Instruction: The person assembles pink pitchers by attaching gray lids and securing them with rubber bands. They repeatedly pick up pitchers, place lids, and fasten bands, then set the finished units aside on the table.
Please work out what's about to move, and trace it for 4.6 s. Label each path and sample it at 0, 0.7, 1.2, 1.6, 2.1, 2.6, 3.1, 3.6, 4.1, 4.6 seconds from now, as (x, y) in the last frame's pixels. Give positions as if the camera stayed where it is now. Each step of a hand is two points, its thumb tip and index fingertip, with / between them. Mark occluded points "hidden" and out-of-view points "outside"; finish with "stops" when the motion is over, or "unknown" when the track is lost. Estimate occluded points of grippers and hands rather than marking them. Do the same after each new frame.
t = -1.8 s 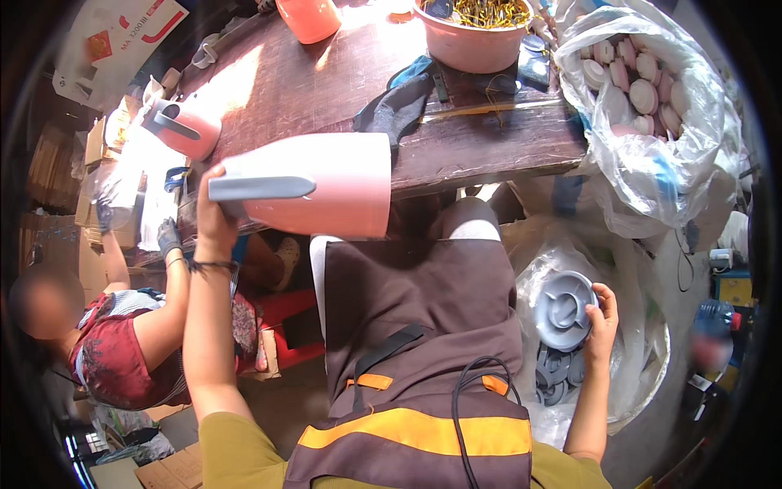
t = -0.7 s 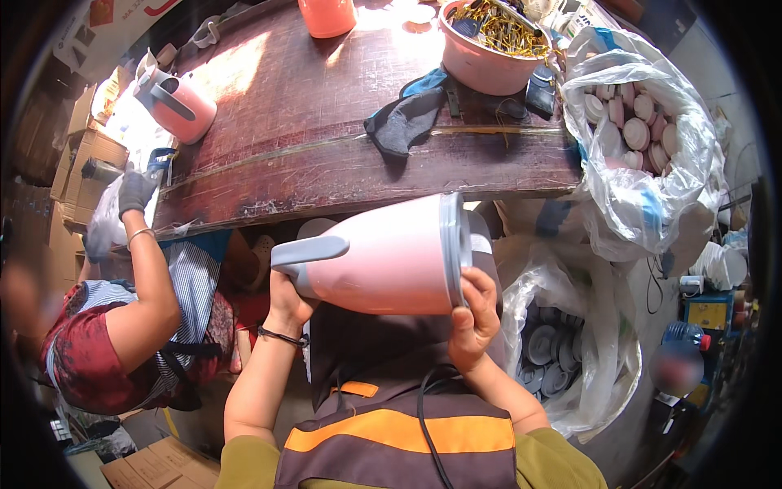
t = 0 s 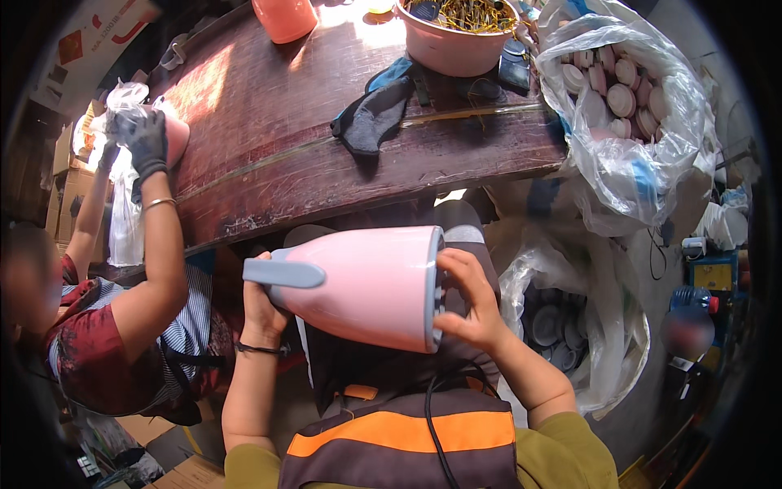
pink pitcher with gray handle: (352, 287) (381, 272) (406, 278) (396, 277) (381, 292) (363, 306) (366, 301) (351, 327) (364, 296) (370, 265)
pink and white pitcher lid: hidden hidden (597, 130) (443, 250) (443, 231) (446, 281) (445, 273) (411, 339) (406, 225) (375, 196)
left hand: (260, 255)/(283, 248) (296, 311)/(315, 289) (350, 296)/(342, 280) (392, 300)/(383, 283) (451, 338)/(438, 298) (396, 329)/(401, 309) (405, 305)/(395, 293) (376, 283)/(380, 271) (374, 287)/(369, 284) (358, 265)/(374, 265)
right hand: (435, 308)/(438, 258) (569, 127)/(567, 122) (596, 131)/(608, 125) (458, 289)/(453, 231) (447, 255)/(453, 221) (433, 320)/(428, 276) (433, 285)/(425, 256) (427, 381)/(400, 342) (438, 181)/(427, 169) (515, 103)/(521, 101)

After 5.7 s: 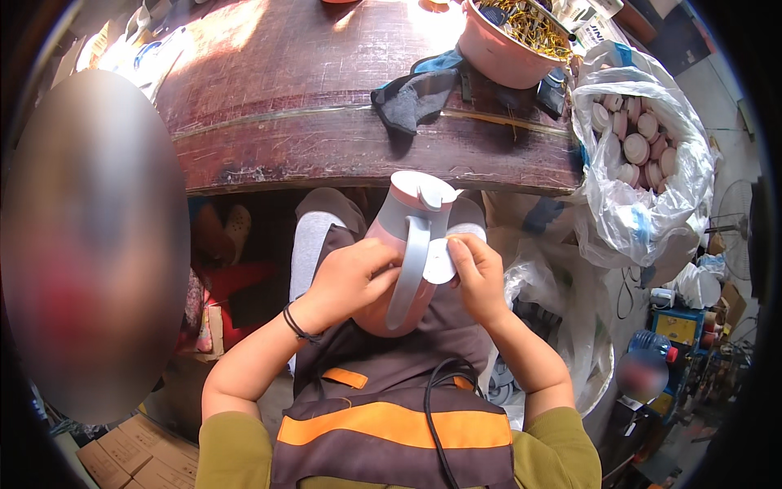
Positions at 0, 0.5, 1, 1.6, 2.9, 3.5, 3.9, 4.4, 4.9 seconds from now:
pink pitcher with gray handle: (401, 263) (402, 263) (402, 263) (402, 263) (412, 254) (394, 272) (438, 242) (367, 168) (154, 106)
pink and white pitcher lid: (422, 189) (423, 189) (423, 189) (423, 189) (425, 188) (400, 192) (464, 170) (316, 92) (118, 83)
round tag with gold elastic band: (437, 260) (444, 253) (445, 258) (438, 265) (402, 279) (329, 153) (418, 249) hidden hidden
left hand: (393, 278)/(402, 252) (390, 262)/(395, 260) (371, 250)/(379, 263) (377, 274)/(391, 234) (391, 277)/(398, 262) (340, 147)/(341, 142) (374, 298)/(366, 278) (376, 304)/(374, 281) (176, 103)/(170, 105)
right hand: (451, 242)/(440, 246) (460, 241)/(443, 245) (455, 246)/(442, 253) (439, 266)/(436, 246) (388, 319)/(380, 318) (422, 276)/(403, 277) (461, 291)/(433, 283) (396, 338)/(418, 279) (456, 271)/(453, 252)

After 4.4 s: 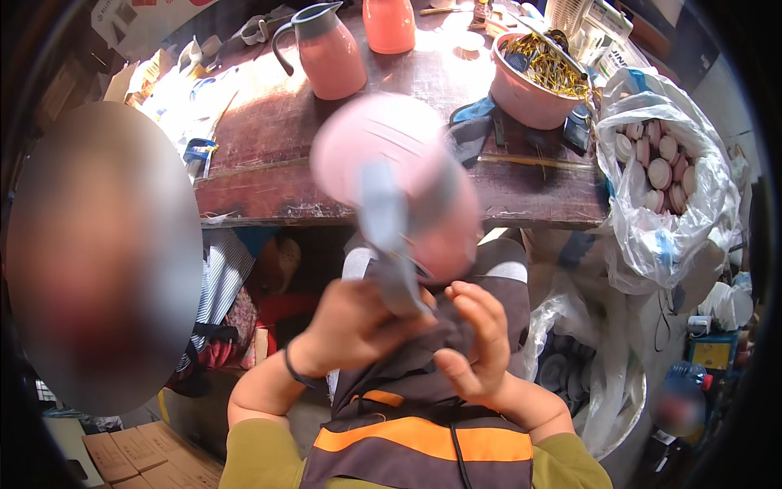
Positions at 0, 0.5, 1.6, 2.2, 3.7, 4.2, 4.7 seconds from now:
pink pitcher with gray handle: (415, 208) (218, 138) (224, 112) stops
pink and white pitcher lid: (379, 149) (183, 115) (190, 85) stops
pink pitcher with gray handle: (328, 55) (328, 55) (325, 71) (435, 345) (431, 288) (448, 288) (441, 284)
round gray base cap: hidden hidden hidden hidden (544, 304) (521, 294) (521, 295)
left hand: (420, 321)/(419, 301) (239, 140)/(233, 141) (340, 87)/(311, 80) (410, 299)/(394, 280) (334, 254)/(364, 251) (353, 263)/(381, 260) (337, 302)/(359, 276)
right hand: (435, 350)/(455, 298) (493, 302)/(491, 285) (508, 288)/(502, 284) (504, 370)/(505, 371) (557, 328)/(548, 314) (517, 355)/(518, 322) (532, 292)/(511, 288)

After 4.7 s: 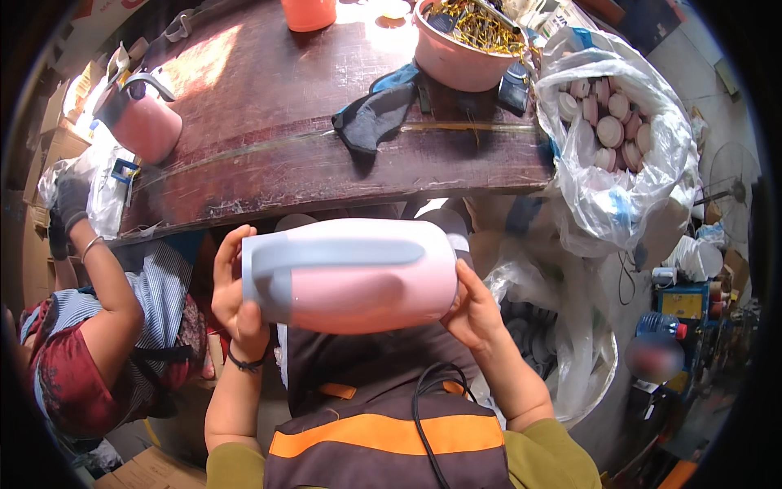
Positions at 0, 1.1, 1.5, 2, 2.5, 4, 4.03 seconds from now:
pink pitcher with gray handle: (352, 276) (373, 307) (378, 288) (381, 282) (368, 295) (375, 307) (378, 307)
pink and white pitcher lid: hidden hidden hidden (454, 204) (383, 233) (445, 253) (456, 259)
left hand: (249, 308)/(275, 274) (356, 315)/(345, 277) (352, 295)/(347, 262) (350, 230)/(367, 194) (396, 346)/(398, 313) (434, 344)/(428, 316) (438, 345)/(433, 319)
right hand: (470, 267)/(445, 265) (551, 174)/(553, 163) (593, 158)/(611, 151) (462, 223)/(472, 176) (398, 267)/(392, 233) (435, 255)/(449, 225) (438, 251)/(448, 221)

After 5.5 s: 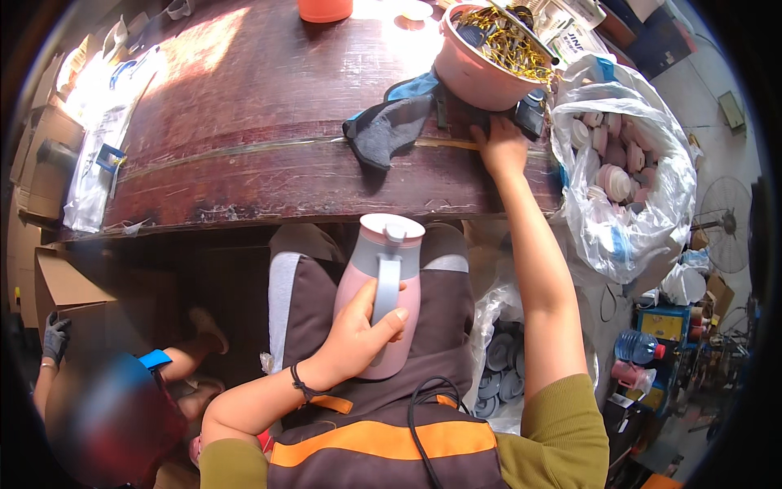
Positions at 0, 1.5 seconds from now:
left hand: (403, 311)/(404, 291) (387, 310)/(392, 271)
right hand: (477, 125)/(492, 118) (401, 298)/(406, 275)

